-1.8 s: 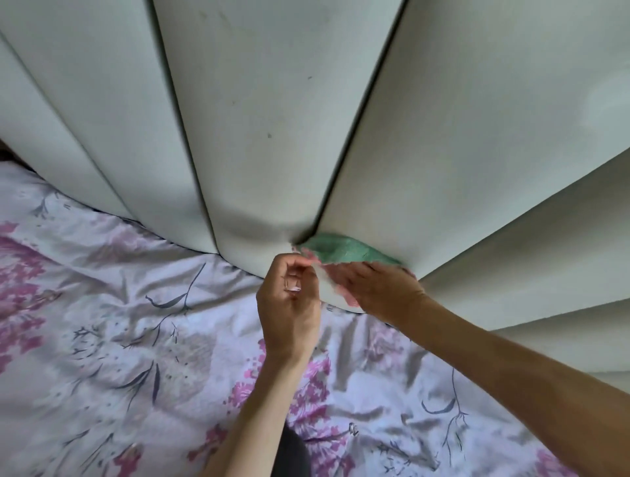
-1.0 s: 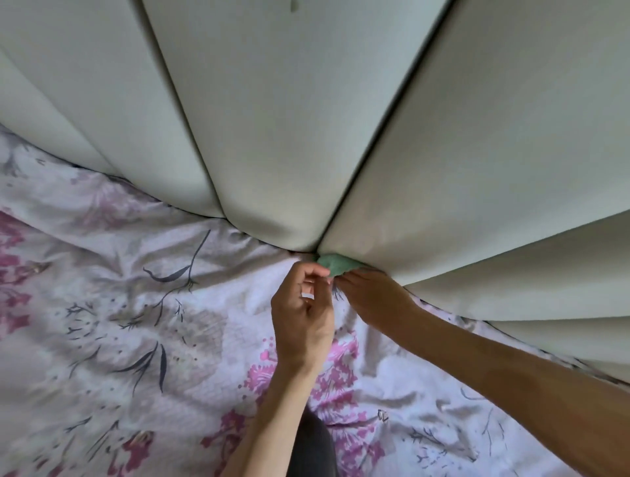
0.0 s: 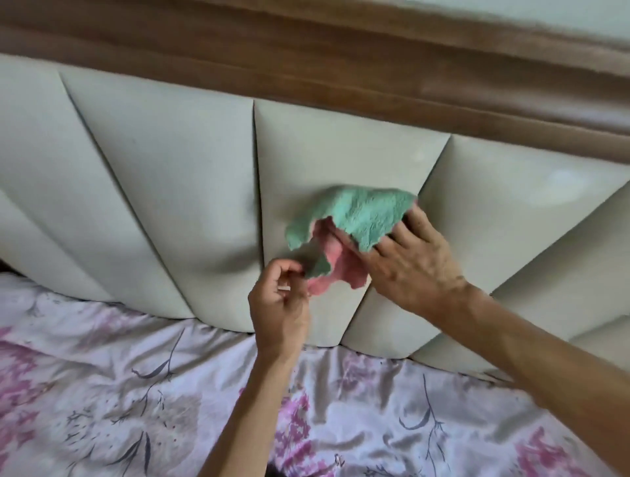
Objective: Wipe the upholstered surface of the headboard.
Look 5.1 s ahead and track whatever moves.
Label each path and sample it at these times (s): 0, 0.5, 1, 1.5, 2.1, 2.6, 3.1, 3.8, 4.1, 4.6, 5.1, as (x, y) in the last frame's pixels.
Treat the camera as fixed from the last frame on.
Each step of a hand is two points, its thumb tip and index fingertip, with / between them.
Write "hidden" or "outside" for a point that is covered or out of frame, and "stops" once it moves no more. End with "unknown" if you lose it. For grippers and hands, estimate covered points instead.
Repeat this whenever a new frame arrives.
green and pink cleaning cloth: (346, 228) (283, 153) (201, 146) (160, 137) (177, 181) (220, 257) (175, 231) (197, 290) (190, 239) (205, 317) (245, 332)
left hand: (298, 275)/(306, 271) (233, 226)/(244, 221) (134, 161)/(137, 145) (90, 139)/(104, 145) (97, 170)/(96, 181) (119, 267)/(125, 266) (93, 265)/(101, 263) (92, 305)/(99, 303) (113, 293)/(116, 287) (146, 324)/(149, 319) (158, 320)/(163, 315)
right hand: (372, 239)/(349, 214) (285, 193)/(270, 140) (222, 157)/(193, 151) (177, 186)/(129, 140) (176, 207)/(149, 171) (242, 288)/(203, 249) (194, 262)/(178, 230) (222, 314)/(193, 298) (212, 252)/(198, 228) (225, 347)/(212, 328) (266, 353)/(251, 344)

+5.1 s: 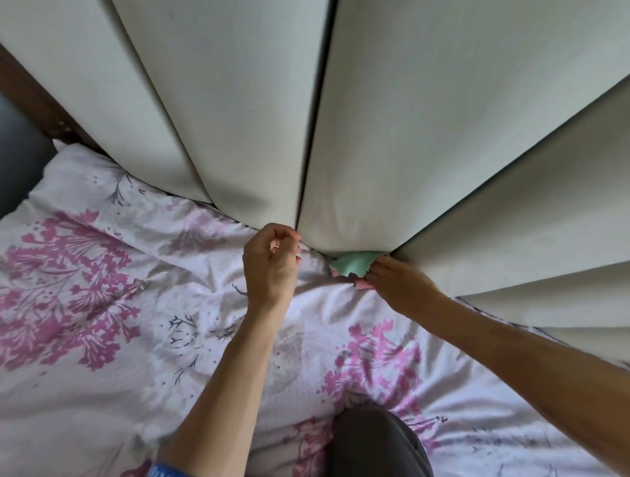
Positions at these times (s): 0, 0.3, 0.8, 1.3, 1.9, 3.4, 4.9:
green and pink cleaning cloth: (356, 266) (389, 217) (394, 160) outside outside outside (155, 115)
left hand: (290, 244)/(301, 241) (305, 228)/(316, 220) (321, 207)/(338, 203) (173, 96)/(189, 89) outside outside (178, 105)/(149, 98)
right hand: (383, 294)/(361, 280) (417, 237)/(394, 214) (418, 197)/(410, 157) outside unknown

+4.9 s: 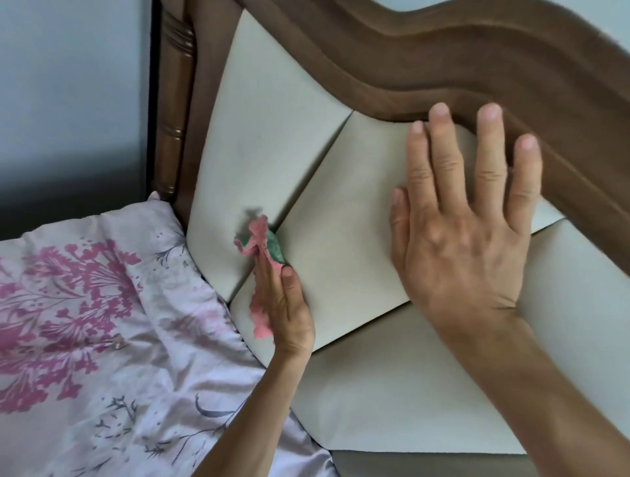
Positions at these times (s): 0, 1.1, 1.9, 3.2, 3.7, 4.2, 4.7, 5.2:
green and pink cleaning cloth: (264, 256) (328, 226) (221, 318) (244, 66) (221, 95) (186, 183) (184, 224) (202, 191)
left hand: (285, 264)/(265, 240) (359, 255)/(342, 208) (239, 309)/(260, 309) (294, 89)/(280, 88) (255, 137)/(234, 119) (197, 185)/(190, 194) (186, 220)/(197, 226) (211, 194)/(196, 205)
right hand: (415, 183)/(440, 123) (420, 185)/(439, 126) (422, 185)/(435, 129) (282, 35)/(276, 51) (251, 75)/(261, 53) (270, 93)/(258, 51) (266, 124)/(254, 78) (268, 125)/(257, 83)

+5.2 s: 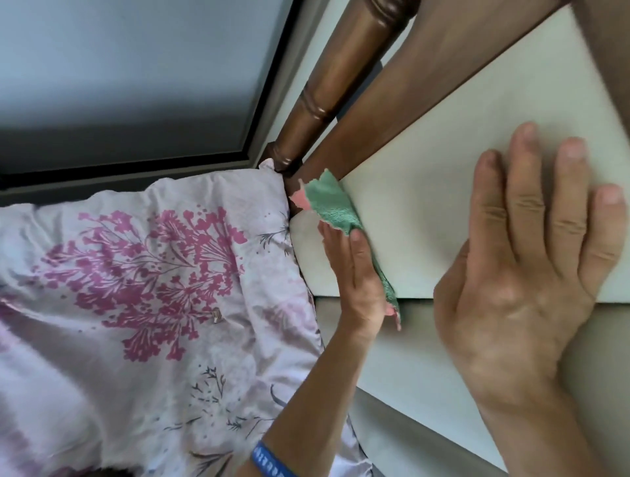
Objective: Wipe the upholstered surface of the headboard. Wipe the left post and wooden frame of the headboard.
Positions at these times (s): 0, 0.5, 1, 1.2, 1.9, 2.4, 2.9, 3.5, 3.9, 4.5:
green and pink cleaning cloth: (337, 211) (453, 142) outside outside outside outside outside outside outside outside

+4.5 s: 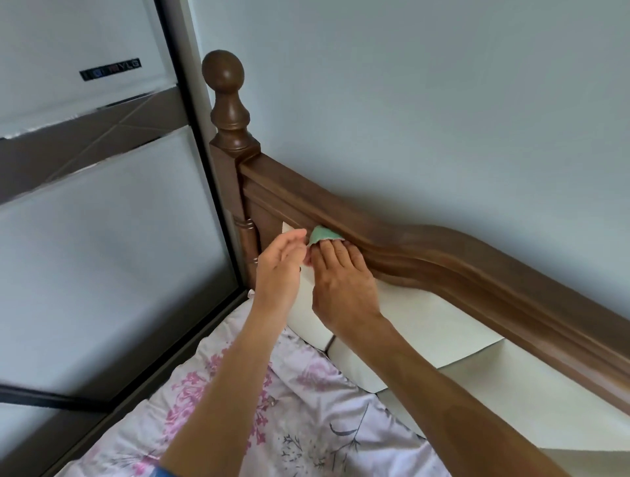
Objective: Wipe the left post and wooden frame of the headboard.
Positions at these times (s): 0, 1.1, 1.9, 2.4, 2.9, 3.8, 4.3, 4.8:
green and pink cleaning cloth: (324, 237) (436, 273) (531, 300) outside outside outside outside hidden
left hand: (302, 242)/(309, 231) (374, 274)/(388, 237) (478, 288)/(496, 264) outside outside outside outside unknown
right hand: (321, 278)/(315, 244) (441, 314)/(452, 273) (562, 294)/(564, 291) outside outside outside outside outside

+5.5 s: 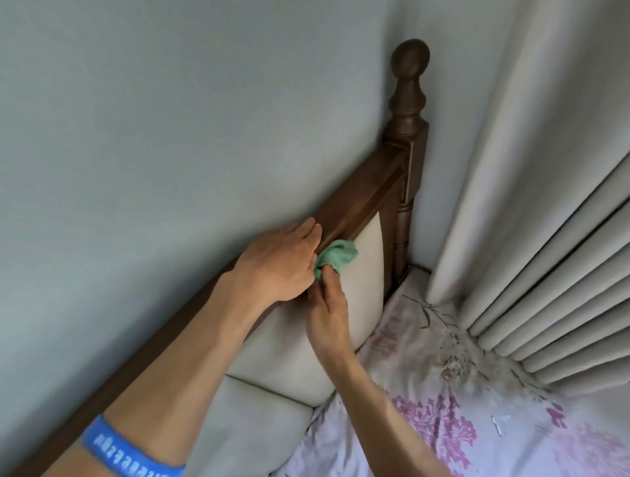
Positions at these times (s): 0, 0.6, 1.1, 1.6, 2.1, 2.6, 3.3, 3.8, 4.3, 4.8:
green and pink cleaning cloth: (336, 257) (378, 205) (402, 165) (258, 258) outside outside outside outside hidden hidden
left hand: (314, 248)/(318, 218) (323, 240)/(332, 206) (324, 242)/(333, 207) (230, 291)/(243, 284) outside outside outside unknown
right hand: (315, 282)/(308, 272) (358, 209)/(359, 202) (381, 177)/(389, 171) (261, 276)/(252, 255) outside outside outside outside unknown

